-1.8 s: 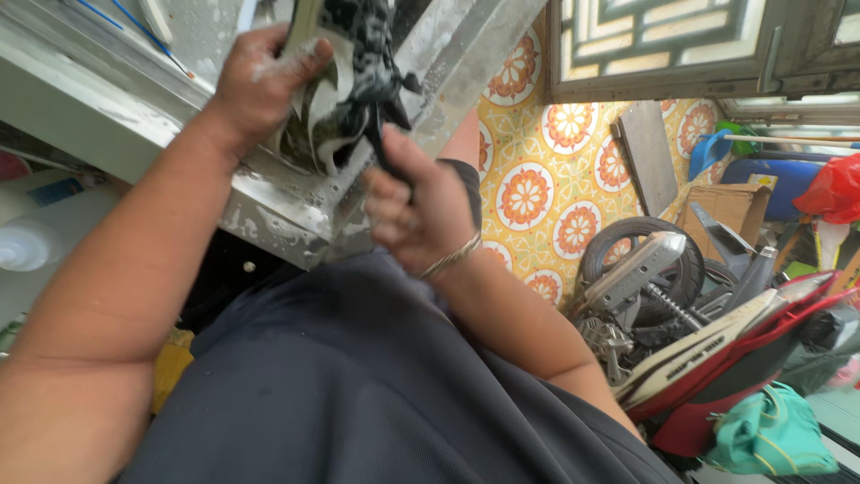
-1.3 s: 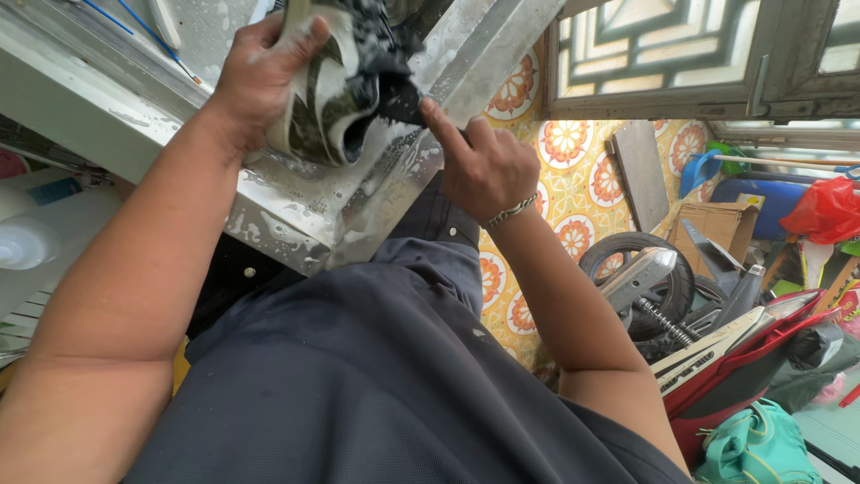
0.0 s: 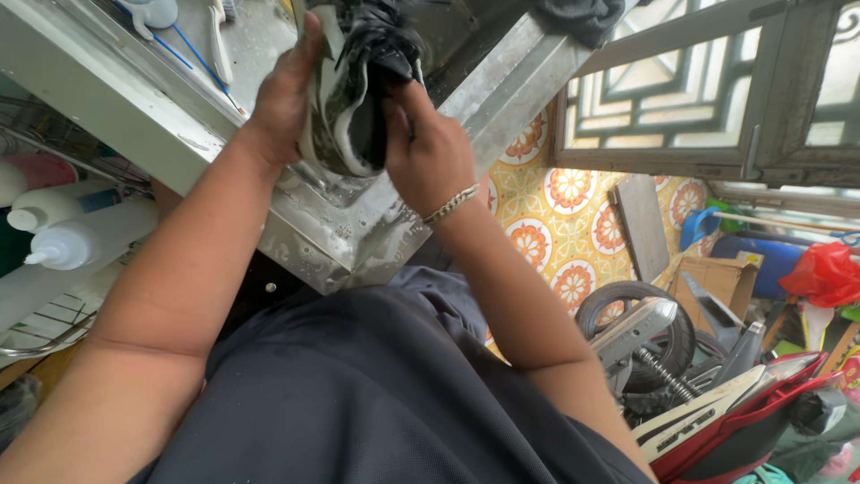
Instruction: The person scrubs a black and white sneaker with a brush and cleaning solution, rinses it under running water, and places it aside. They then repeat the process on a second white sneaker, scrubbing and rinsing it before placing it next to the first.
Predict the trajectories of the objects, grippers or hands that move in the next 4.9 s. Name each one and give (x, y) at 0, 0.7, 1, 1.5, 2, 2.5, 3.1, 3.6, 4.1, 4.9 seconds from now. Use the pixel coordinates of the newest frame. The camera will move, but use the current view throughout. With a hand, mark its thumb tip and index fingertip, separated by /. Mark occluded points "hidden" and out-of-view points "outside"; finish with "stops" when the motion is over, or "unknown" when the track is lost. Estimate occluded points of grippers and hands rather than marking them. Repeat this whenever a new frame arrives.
black, white and olive sneaker: (360, 74) outside outside outside outside (315, 1) (315, 13) (314, 11) outside outside
black scrub brush: (390, 89) (333, 90) (325, 45) outside stops
left hand: (305, 21)/(361, 36) outside outside outside outside outside outside outside outside outside
right hand: (394, 112)/(391, 93) (355, 99)/(355, 91) outside outside outside outside outside outside outside outside

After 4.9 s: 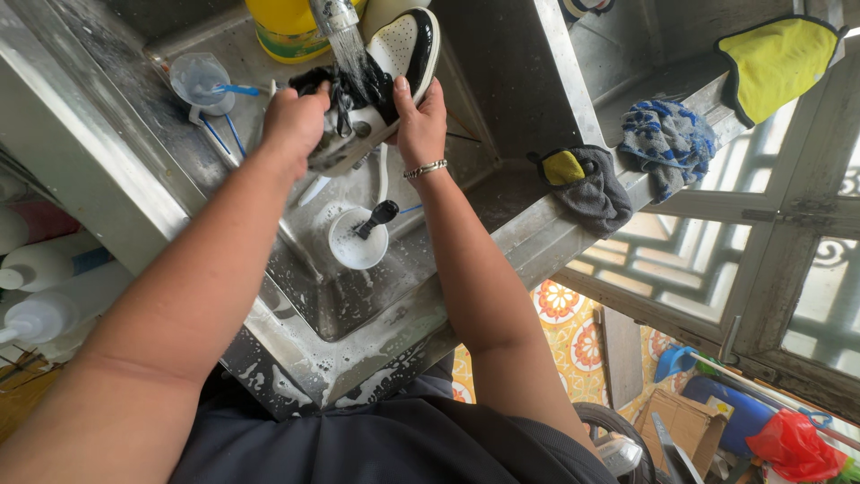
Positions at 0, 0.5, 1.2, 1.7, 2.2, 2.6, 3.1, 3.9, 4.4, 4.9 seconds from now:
black, white and olive sneaker: (370, 91) (367, 101) (393, 103) (387, 115) (386, 116) (388, 106) (387, 106) (396, 99) (374, 128) (333, 143)
left hand: (327, 84)/(331, 98) (320, 64)/(342, 74) (360, 56)/(378, 74) (364, 63)/(377, 77) (385, 64)/(387, 94) (369, 60)/(388, 79) (378, 60)/(391, 83) (391, 62)/(386, 93) (324, 109)/(314, 124) (314, 75)/(324, 68)
right hand: (401, 81)/(404, 77) (361, 102)/(379, 74) (405, 76)/(410, 83) (419, 77)/(397, 109) (425, 76)/(389, 104) (432, 80)/(396, 95) (431, 84)/(391, 91) (427, 75)/(402, 89) (415, 78)/(403, 78) (361, 92)/(363, 70)

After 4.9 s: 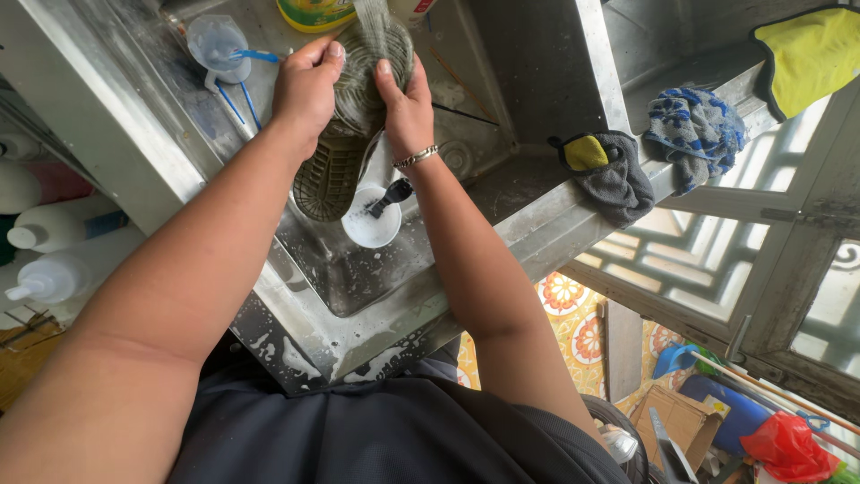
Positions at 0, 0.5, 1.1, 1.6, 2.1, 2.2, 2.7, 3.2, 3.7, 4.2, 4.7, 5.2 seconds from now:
black, white and olive sneaker: (352, 118) (369, 102) (393, 92) (411, 80) (451, 65) (456, 66) (454, 77) (380, 74) (385, 67) (399, 65) (401, 63) (403, 56)
left hand: (338, 45)/(347, 39) (362, 34)/(377, 25) (378, 45)/(375, 57) (389, 47)/(388, 55) (389, 55)/(398, 61) (385, 51)/(396, 64) (408, 53)/(420, 78) (393, 154)/(371, 134) (354, 96)/(351, 79) (367, 25)/(400, 37) (382, 24)/(395, 48) (387, 23)/(393, 55)
right hand: (384, 66)/(387, 44) (411, 58)/(397, 54) (439, 48)/(425, 45) (470, 44)/(461, 41) (531, 42)/(520, 43) (538, 42)/(528, 41) (546, 47)/(522, 37) (423, 48)/(393, 53) (442, 52)/(420, 45) (450, 52)/(434, 42) (441, 58)/(429, 52) (427, 49)/(414, 49)

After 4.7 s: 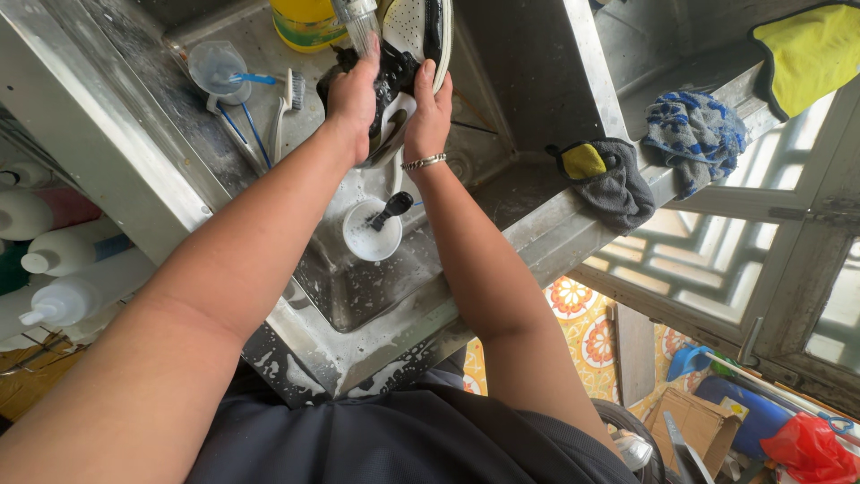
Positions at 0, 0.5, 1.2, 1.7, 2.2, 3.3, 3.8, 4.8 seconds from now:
black, white and olive sneaker: (392, 74) (394, 67) (413, 68) (418, 76) (420, 72) (430, 84) (466, 69) (478, 67)
left hand: (371, 37)/(386, 60) (376, 37)/(384, 66) (400, 34)/(401, 67) (418, 52)/(369, 82) (426, 62)/(377, 83) (433, 58)/(385, 93) (448, 57)/(419, 89) (363, 42)/(361, 30)
right hand: (431, 67)/(419, 62) (416, 60)/(404, 59) (436, 55)/(426, 58) (441, 64)/(433, 54) (442, 63)/(433, 59) (468, 65)/(430, 58) (504, 44)/(507, 24) (489, 68)/(562, 31)

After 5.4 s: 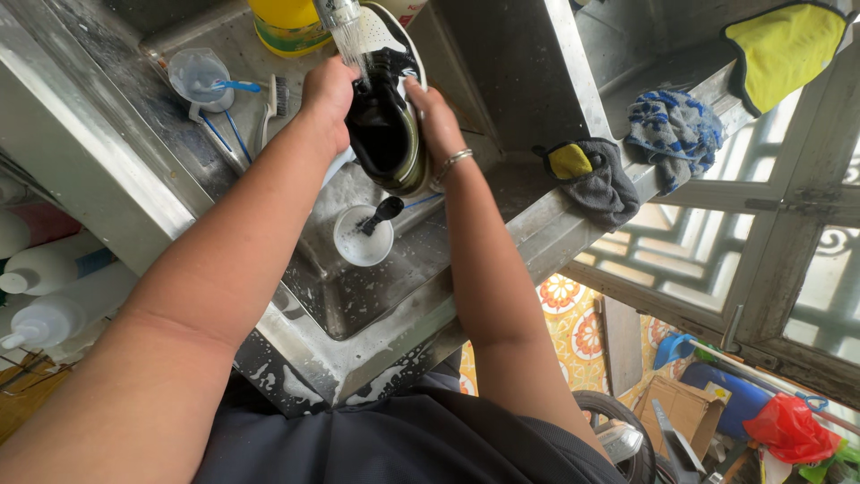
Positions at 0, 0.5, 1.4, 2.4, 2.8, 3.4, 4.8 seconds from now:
black, white and olive sneaker: (386, 101) (363, 99) (366, 88) (414, 66) (414, 69) (424, 71) (409, 81)
left hand: (359, 64)/(374, 54) (335, 65)/(354, 39) (304, 32)/(306, 12) (346, 90)/(346, 74) (348, 68)/(344, 71) (351, 80)/(339, 52) (268, 28)/(283, 17)
right hand: (412, 77)/(398, 89) (361, 107)/(371, 118) (362, 90)/(346, 106) (404, 75)/(426, 104) (409, 74)/(424, 98) (408, 77)/(425, 104) (421, 91)/(399, 92)

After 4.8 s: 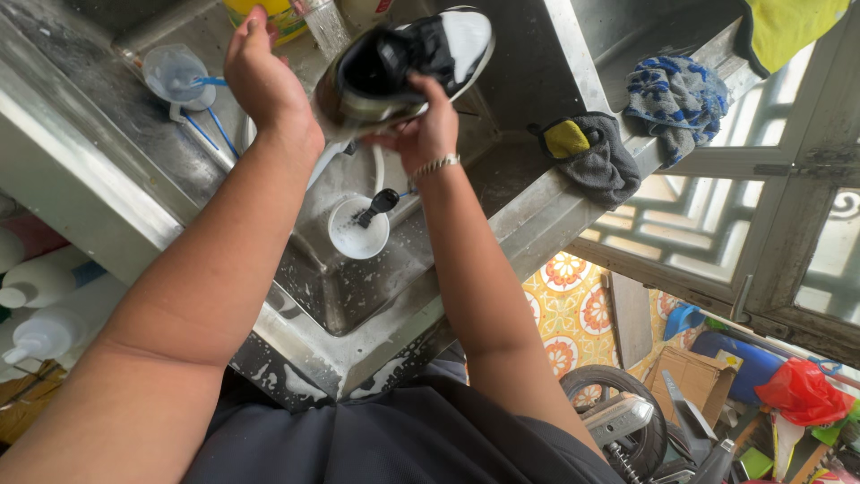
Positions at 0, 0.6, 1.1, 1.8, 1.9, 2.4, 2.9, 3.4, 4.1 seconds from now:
black, white and olive sneaker: (406, 70) (500, 40) (451, 76) (464, 38) (432, 44) (392, 73) (372, 87) (370, 82) (428, 61)
left hand: (251, 20)/(267, 6) (338, 44)/(380, 48) (325, 44)/(363, 44) (306, 47)/outside (297, 42)/outside (315, 50)/(308, 49) (366, 88)/(345, 97) (343, 27)/(353, 41) (333, 53)/(388, 58)
right hand: (418, 81)/(395, 82) (467, 68)/(537, 57) (432, 98)/(474, 71) (463, 50)/(495, 40) (423, 53)/(461, 63) (392, 63)/(380, 77) (389, 62)/(371, 94) (375, 66)/(414, 64) (368, 119)/(470, 65)

